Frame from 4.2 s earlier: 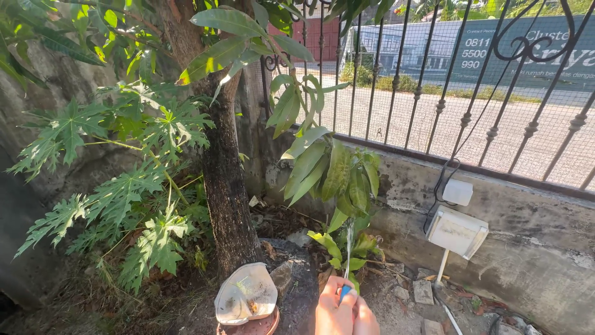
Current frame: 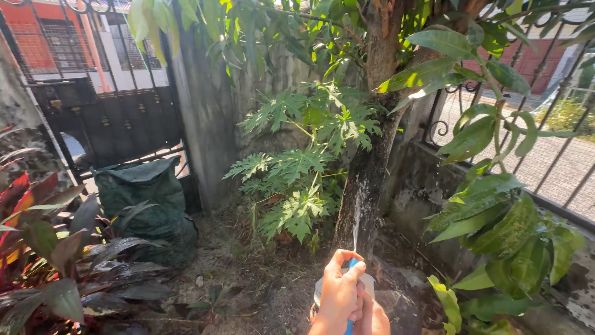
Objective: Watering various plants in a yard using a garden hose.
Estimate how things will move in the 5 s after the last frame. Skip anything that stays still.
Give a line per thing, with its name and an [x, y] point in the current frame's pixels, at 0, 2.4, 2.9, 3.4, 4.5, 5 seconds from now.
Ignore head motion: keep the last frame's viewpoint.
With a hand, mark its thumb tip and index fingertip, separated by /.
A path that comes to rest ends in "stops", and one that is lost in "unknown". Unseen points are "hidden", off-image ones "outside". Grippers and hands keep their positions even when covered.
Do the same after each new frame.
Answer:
blue garden hose: [352, 298] hidden hidden [221, 224] [239, 172] [240, 173]

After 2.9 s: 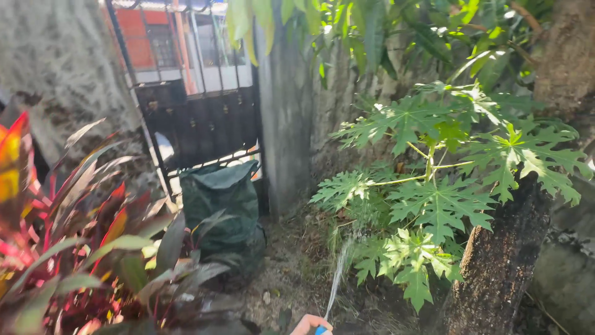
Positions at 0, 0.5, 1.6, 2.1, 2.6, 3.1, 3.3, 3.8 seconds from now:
blue garden hose: hidden [319, 283] [342, 210] [340, 209] [324, 202] [346, 224] [355, 233] [347, 258]

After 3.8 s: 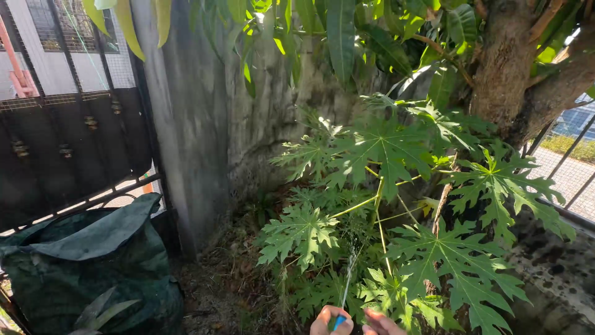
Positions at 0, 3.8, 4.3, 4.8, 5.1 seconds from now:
blue garden hose: [339, 322] [230, 301] [230, 300] [241, 309] [245, 312]
left hand: [336, 309]/[343, 314] [240, 296]/[238, 296] [239, 296]/[237, 296] [252, 303]/[249, 304] [255, 305]/[253, 305]

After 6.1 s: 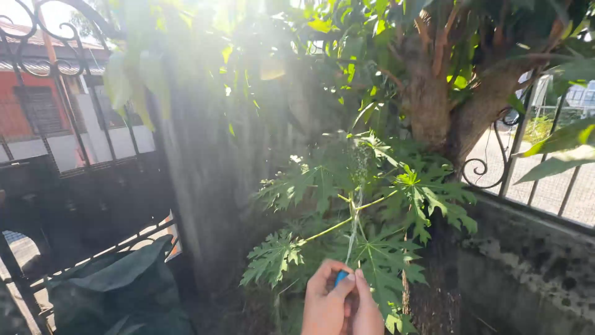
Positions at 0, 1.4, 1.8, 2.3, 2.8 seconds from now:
blue garden hose: [340, 279] outside outside outside outside
left hand: [350, 277]/[349, 275] outside outside outside outside
right hand: [361, 271]/[347, 283] outside outside outside outside

